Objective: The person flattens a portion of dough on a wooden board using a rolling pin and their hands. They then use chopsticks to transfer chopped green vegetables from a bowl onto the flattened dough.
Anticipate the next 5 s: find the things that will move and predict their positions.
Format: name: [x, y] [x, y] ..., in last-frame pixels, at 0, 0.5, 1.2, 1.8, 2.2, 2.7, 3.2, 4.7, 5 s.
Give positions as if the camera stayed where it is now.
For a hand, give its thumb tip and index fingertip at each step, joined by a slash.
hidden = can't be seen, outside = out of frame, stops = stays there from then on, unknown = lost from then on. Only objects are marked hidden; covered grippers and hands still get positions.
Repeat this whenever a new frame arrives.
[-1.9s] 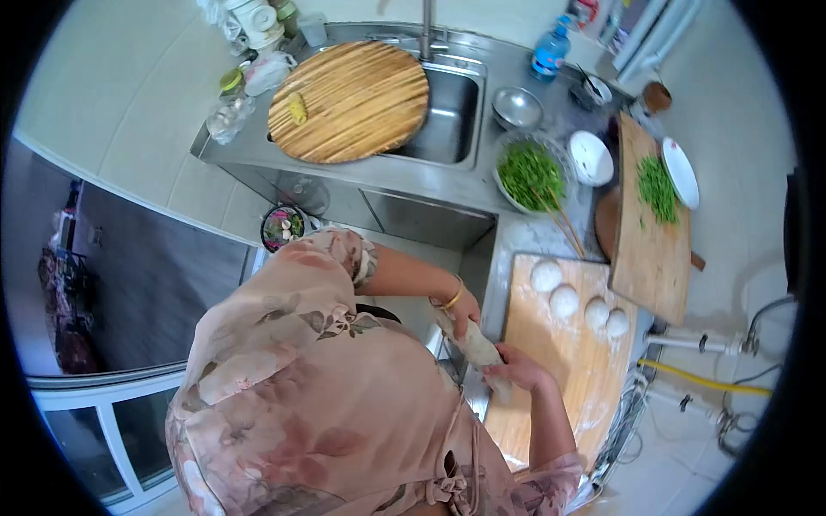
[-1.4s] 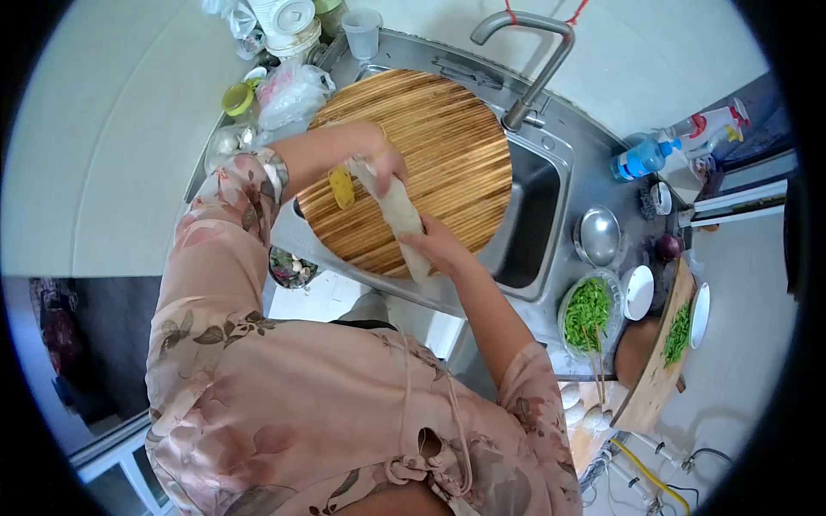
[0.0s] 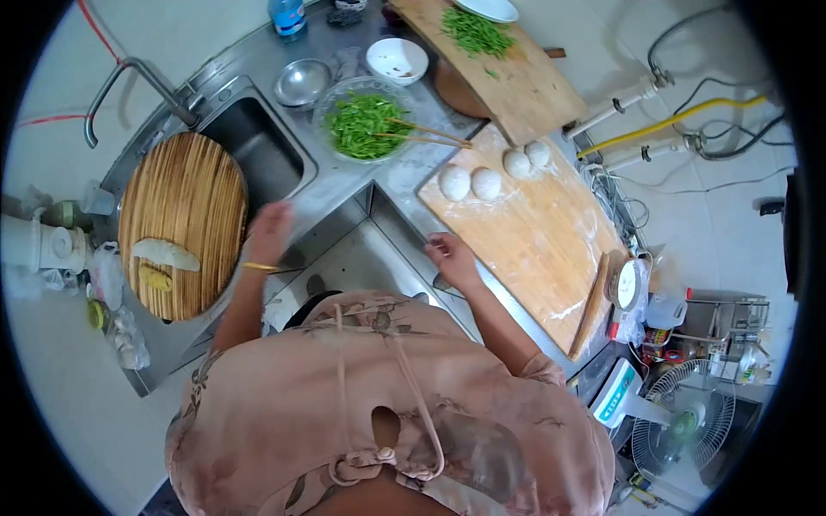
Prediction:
wooden rolling pin: [590, 306] [590, 306] [594, 298] [559, 272] [549, 267] [558, 259] [566, 262] [603, 278] [603, 278]
round portion of dough: [485, 183] [486, 188] [540, 253] [530, 272] [530, 272] [530, 272] [530, 272] [527, 237] [556, 250]
left hand: [286, 213]/[289, 205] [480, 215]/[477, 199] [546, 274]/[558, 246] [555, 250]/[558, 222] [548, 236]/[553, 217] [558, 224]/[559, 199] [576, 222]/[581, 201] [505, 225]/[500, 219] [532, 240]/[527, 233]
right hand: [425, 252]/[430, 238] [485, 203]/[483, 185] [576, 329]/[592, 328] [570, 307]/[580, 292] [565, 285]/[583, 269] [581, 261]/[600, 249] [571, 294]/[583, 275] [541, 263]/[560, 246] [569, 284]/[586, 267]

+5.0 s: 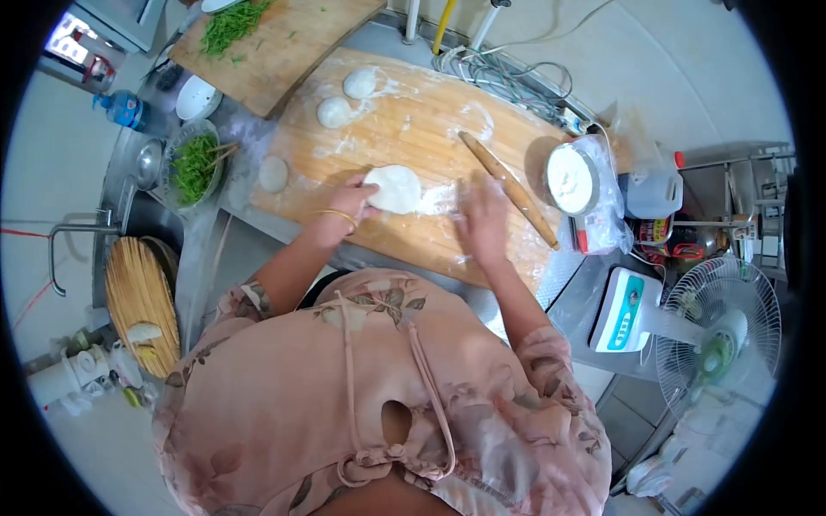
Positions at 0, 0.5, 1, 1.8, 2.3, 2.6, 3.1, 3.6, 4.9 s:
wooden rolling pin: [510, 188] [432, 199] [427, 212] [435, 185] [439, 185] [438, 200] [486, 183] [440, 200] [450, 193]
round portion of dough: [392, 190] [432, 196] [432, 196] [432, 196] [432, 196] [432, 196] [441, 202] [429, 201] [429, 201]
left hand: [377, 185]/[377, 178] [381, 187]/[370, 158] [392, 198]/[389, 167] [404, 145]/[395, 116] [409, 143]/[397, 115] [426, 166]/[407, 128] [435, 232]/[450, 207] [411, 167]/[402, 136] [429, 150]/[428, 121]
right hand: [459, 215]/[473, 184] [474, 236]/[479, 210] [460, 245]/[485, 209] [469, 198]/[490, 161] [469, 202]/[492, 169] [466, 234]/[475, 207] [508, 246]/[518, 226] [481, 227]/[491, 201] [478, 218]/[501, 186]

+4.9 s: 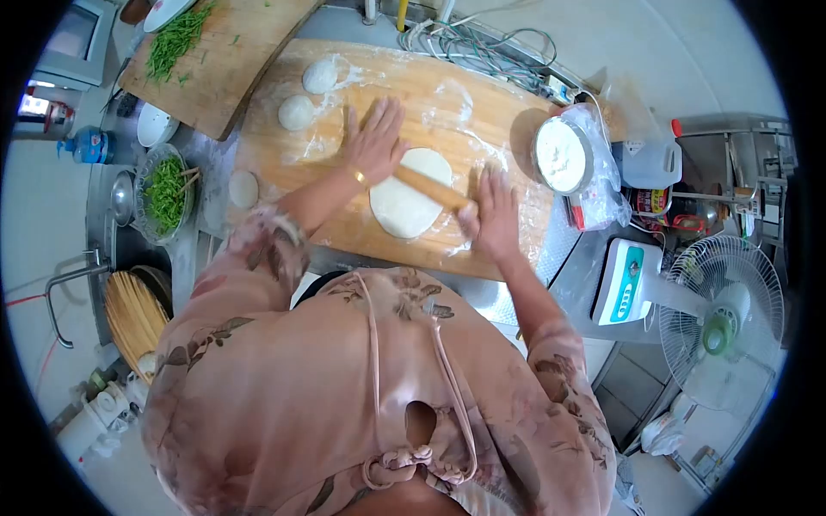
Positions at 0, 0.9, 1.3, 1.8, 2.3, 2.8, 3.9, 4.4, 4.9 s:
wooden rolling pin: [431, 188] [443, 220] [438, 208] [412, 221] [423, 232] [484, 170] [428, 190] [437, 198] [487, 176]
round portion of dough: [410, 193] [438, 194] [424, 197] [390, 209] [390, 209] [394, 199] [414, 197] stops
left hand: [404, 142]/[399, 109] [427, 180]/[421, 188] [398, 204]/[403, 187] [383, 213]/[374, 173] [382, 238]/[377, 200] [412, 219]/[386, 173] [398, 154]/[392, 124] [408, 166]/[409, 131] [433, 163]/[430, 151]
right hand: [465, 208]/[487, 172] [483, 259]/[481, 239] [457, 269]/[465, 243] [455, 271]/[461, 240] [471, 284]/[481, 253] [492, 228]/[506, 211] [463, 229]/[476, 191] [467, 249]/[473, 216] [501, 229]/[507, 215]

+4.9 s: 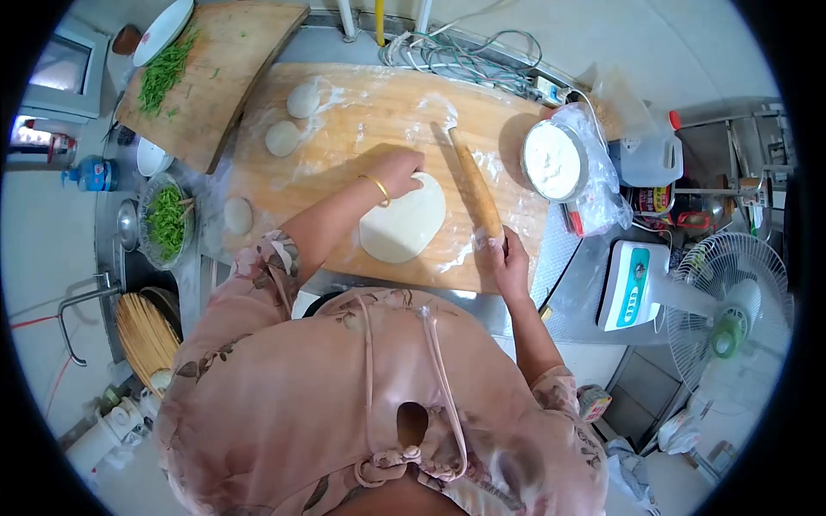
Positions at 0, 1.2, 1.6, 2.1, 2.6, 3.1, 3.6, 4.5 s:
wooden rolling pin: [476, 188] [425, 238] [468, 209] [459, 210] [431, 218] [445, 199] [490, 195] [439, 193]
round portion of dough: [403, 217] [410, 233] [410, 233] [389, 210] [395, 222] [395, 222] [389, 213] [391, 208]
left hand: [420, 179]/[416, 167] [405, 202]/[410, 167] [467, 136]/[459, 115] [377, 178]/[365, 179] [397, 178]/[388, 142] [429, 144]/[425, 114] [394, 170]/[387, 161] [417, 149]/[411, 113]
right hand: [492, 242]/[499, 227] [456, 281]/[470, 252] [491, 257]/[504, 232] [475, 276]/[488, 253] [478, 247]/[488, 228] [476, 242]/[493, 209] [494, 249]/[501, 235] [482, 208]/[500, 184]

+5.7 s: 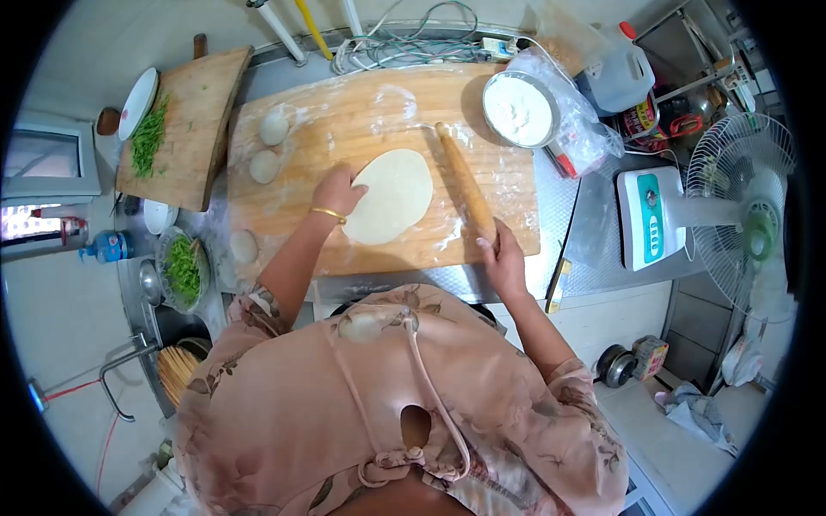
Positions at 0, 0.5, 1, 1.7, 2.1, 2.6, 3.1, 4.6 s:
wooden rolling pin: [466, 186] [414, 229] [432, 202] [448, 168] [388, 215] [409, 191] [410, 196] [390, 215]
round portion of dough: [387, 196] [385, 222] [385, 222] [380, 196] [369, 221] [375, 208] stops
left hand: [366, 188]/[353, 182] [376, 208]/[360, 175] [405, 153]/[401, 124] [368, 157]/[363, 143] [325, 228]/[309, 206] [367, 160]/[352, 135] [373, 165]/[360, 135] [350, 191]/[340, 163]
right hand: [483, 239]/[496, 218] [459, 253]/[463, 224] [482, 238]/[486, 203] [480, 219]/[485, 204] [437, 252]/[442, 229] [456, 183]/[465, 163] [454, 223]/[459, 187] [446, 240]/[440, 202]

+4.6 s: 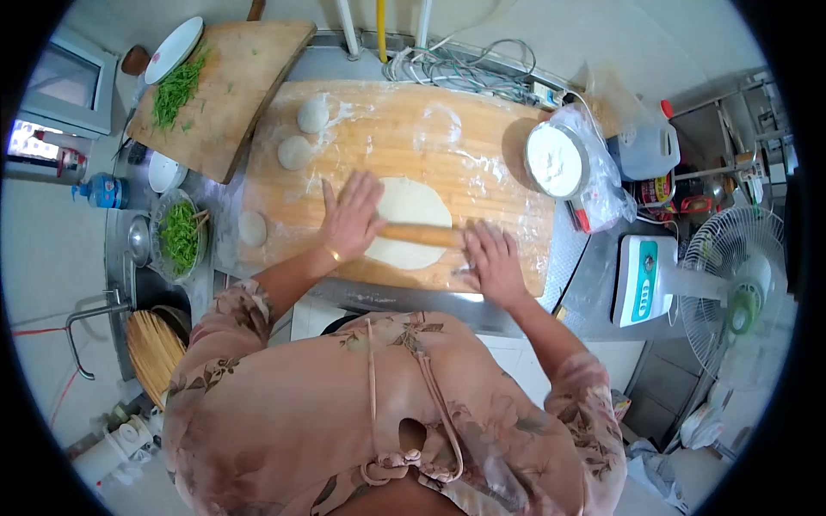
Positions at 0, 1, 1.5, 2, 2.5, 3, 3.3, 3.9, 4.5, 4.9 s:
wooden rolling pin: [417, 233] [420, 238] [432, 225] [470, 198] [439, 209] [431, 194] [432, 221] [485, 190] [503, 198] [453, 220]
round portion of dough: [405, 222] [405, 222] [405, 222] [405, 222] [418, 214] [418, 219] [418, 219] [418, 219] [404, 192] [382, 227]
left hand: [381, 200]/[377, 169] [392, 234]/[378, 192] [411, 191]/[410, 156] [463, 125]/[457, 96] [393, 265]/[395, 238] [398, 155]/[385, 125] [415, 183]/[413, 148] [493, 130]/[488, 105] [393, 155]/[389, 142] [355, 260]/[356, 243]
right hand: [464, 268]/[469, 231] [473, 269]/[476, 241] [471, 259]/[483, 225] [495, 251]/[510, 218] [485, 262]/[494, 236] [486, 190]/[497, 182] [461, 270]/[472, 236] [502, 231]/[521, 202] [517, 254]/[521, 241] [479, 273]/[487, 252]

